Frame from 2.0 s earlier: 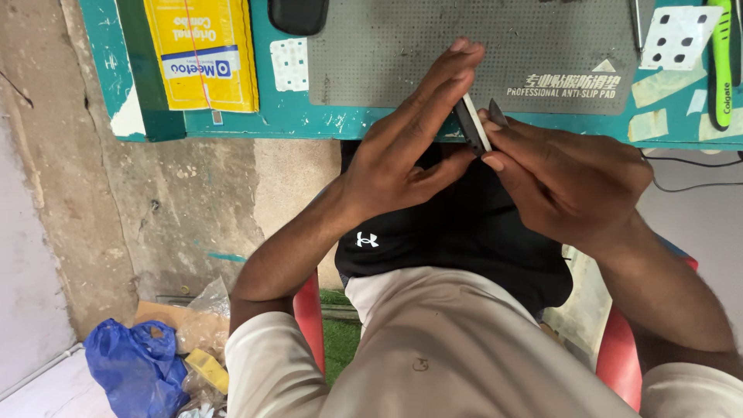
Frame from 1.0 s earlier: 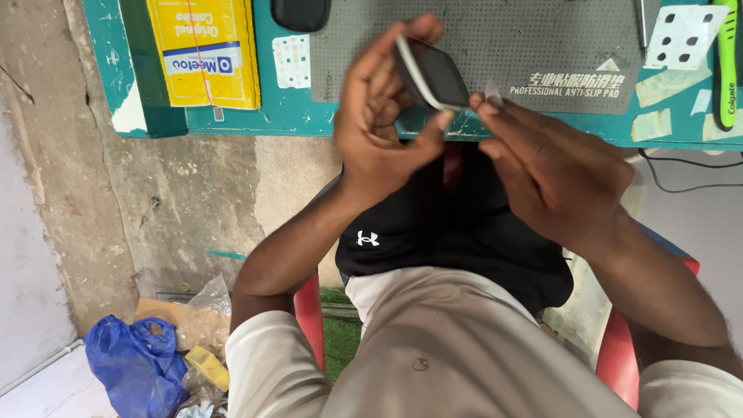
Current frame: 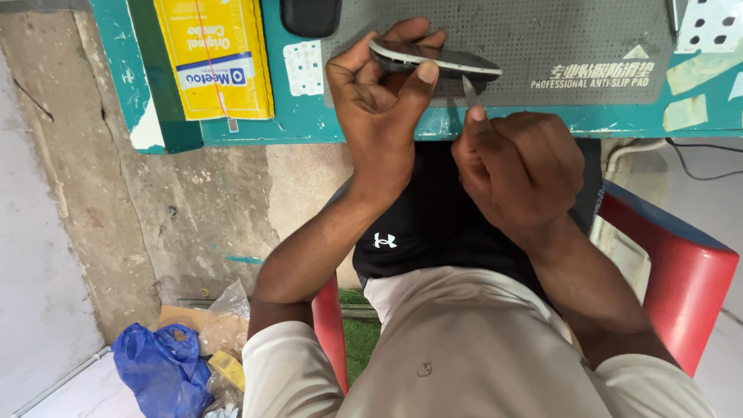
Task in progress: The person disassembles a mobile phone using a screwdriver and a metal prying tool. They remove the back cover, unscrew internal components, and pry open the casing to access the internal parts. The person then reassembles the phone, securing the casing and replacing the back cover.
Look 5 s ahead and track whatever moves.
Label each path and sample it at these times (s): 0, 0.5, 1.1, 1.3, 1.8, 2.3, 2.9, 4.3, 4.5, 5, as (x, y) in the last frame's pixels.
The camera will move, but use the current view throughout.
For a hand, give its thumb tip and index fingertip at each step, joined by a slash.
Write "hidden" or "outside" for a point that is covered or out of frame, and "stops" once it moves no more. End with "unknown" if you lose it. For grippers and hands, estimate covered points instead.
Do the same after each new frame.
thin metal prying blade: (469, 92) (466, 84) (465, 82) (470, 83) (478, 75) (478, 72) (487, 87) (473, 81) (472, 81) (467, 80)
left hand: (428, 74)/(378, 43) (422, 70)/(376, 42) (416, 58)/(412, 43) (416, 55)/(411, 42) (417, 61)/(378, 35) (419, 56)/(407, 43) (436, 73)/(384, 37) (441, 83)/(383, 53) stops
right hand: (473, 105)/(475, 130) (464, 104)/(465, 118) (472, 104)/(466, 102) (476, 105)/(468, 103) (481, 97)/(476, 96) (477, 92)/(473, 92) (496, 104)/(506, 120) (476, 99)/(474, 95) (473, 100)/(470, 90) (469, 100)/(466, 93)

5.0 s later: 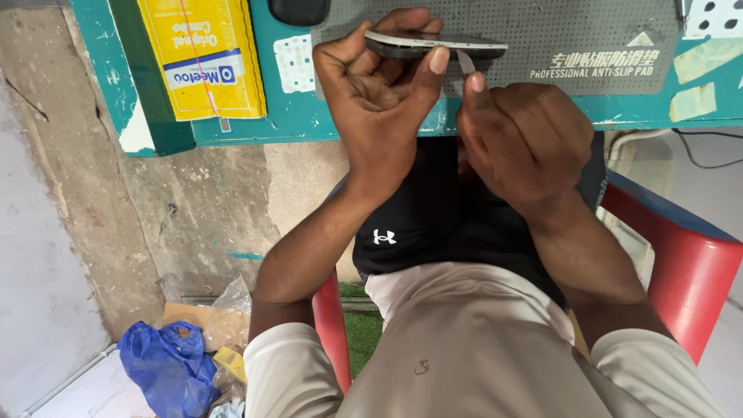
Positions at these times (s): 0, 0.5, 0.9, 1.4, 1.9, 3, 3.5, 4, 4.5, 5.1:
black phone with silver rim: (437, 46) (436, 46) (435, 46) (432, 57) (431, 63) (429, 62) (419, 90) (425, 59) (447, 45) (443, 55)
thin metal prying blade: (467, 64) (467, 60) (469, 66) (471, 82) (470, 84) (474, 84) (460, 107) (469, 89) (483, 89) (564, 69)
left hand: (440, 66)/(376, 36) (438, 64)/(377, 37) (442, 67)/(375, 32) (449, 86)/(379, 39) (447, 90)/(378, 41) (432, 82)/(371, 52) (423, 105)/(367, 75) (435, 80)/(371, 35) (458, 76)/(388, 21) (449, 75)/(384, 24)
right hand: (469, 85)/(466, 78) (470, 77)/(467, 80) (474, 94)/(475, 89) (496, 89)/(507, 78) (495, 87)/(505, 77) (479, 104)/(474, 96) (460, 132)/(465, 124) (473, 101)/(475, 82) (489, 106)/(488, 80) (581, 71)/(587, 36)

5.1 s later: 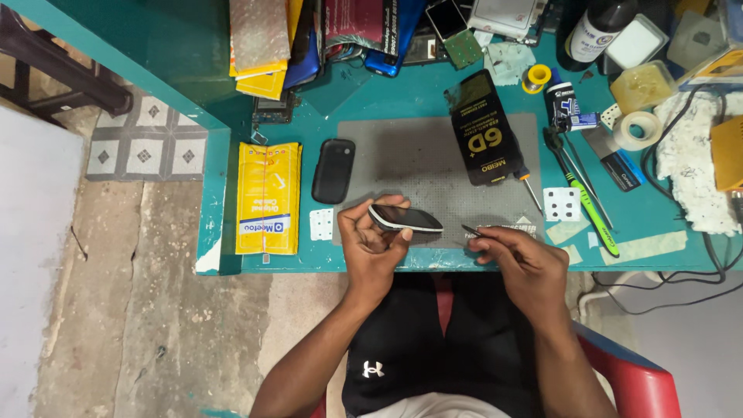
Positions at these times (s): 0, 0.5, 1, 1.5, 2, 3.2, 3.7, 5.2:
black phone with silver rim: (406, 219) (402, 213) (398, 197) (398, 204) (403, 200) (407, 203) stops
thin metal prying blade: (471, 231) (472, 243) (450, 222) (443, 221) (446, 213) (457, 215) (457, 213) (443, 218)
left hand: (410, 231)/(373, 200) (397, 220)/(375, 187) (376, 195)/(376, 175) (376, 201)/(376, 185) (385, 200)/(380, 184) (401, 207)/(383, 187) (402, 207)/(383, 185) (408, 205)/(389, 191)
right hand: (480, 233)/(479, 216) (471, 241)/(480, 231) (454, 229)/(459, 234) (445, 229)/(452, 241) (445, 224)/(451, 240) (459, 221)/(468, 222) (467, 215)/(474, 205) (440, 229)/(446, 244)

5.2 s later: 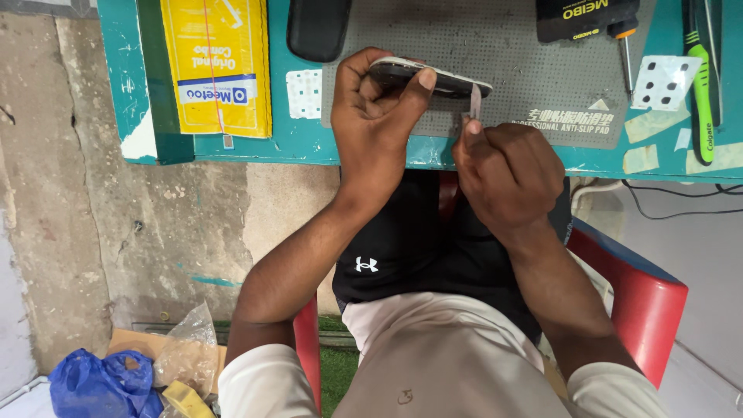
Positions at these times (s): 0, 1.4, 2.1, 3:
black phone with silver rim: (432, 78) (444, 74) (468, 126) (460, 123)
thin metal prying blade: (475, 103) (491, 118) (522, 98) hidden
left hand: (425, 81)/(396, 56) (459, 100)/(409, 31) (474, 160)/(465, 83) (464, 160)/(450, 87)
right hand: (467, 120)/(473, 144) (498, 125)/(513, 131) (493, 138)/(527, 86) (468, 170)/(466, 83)

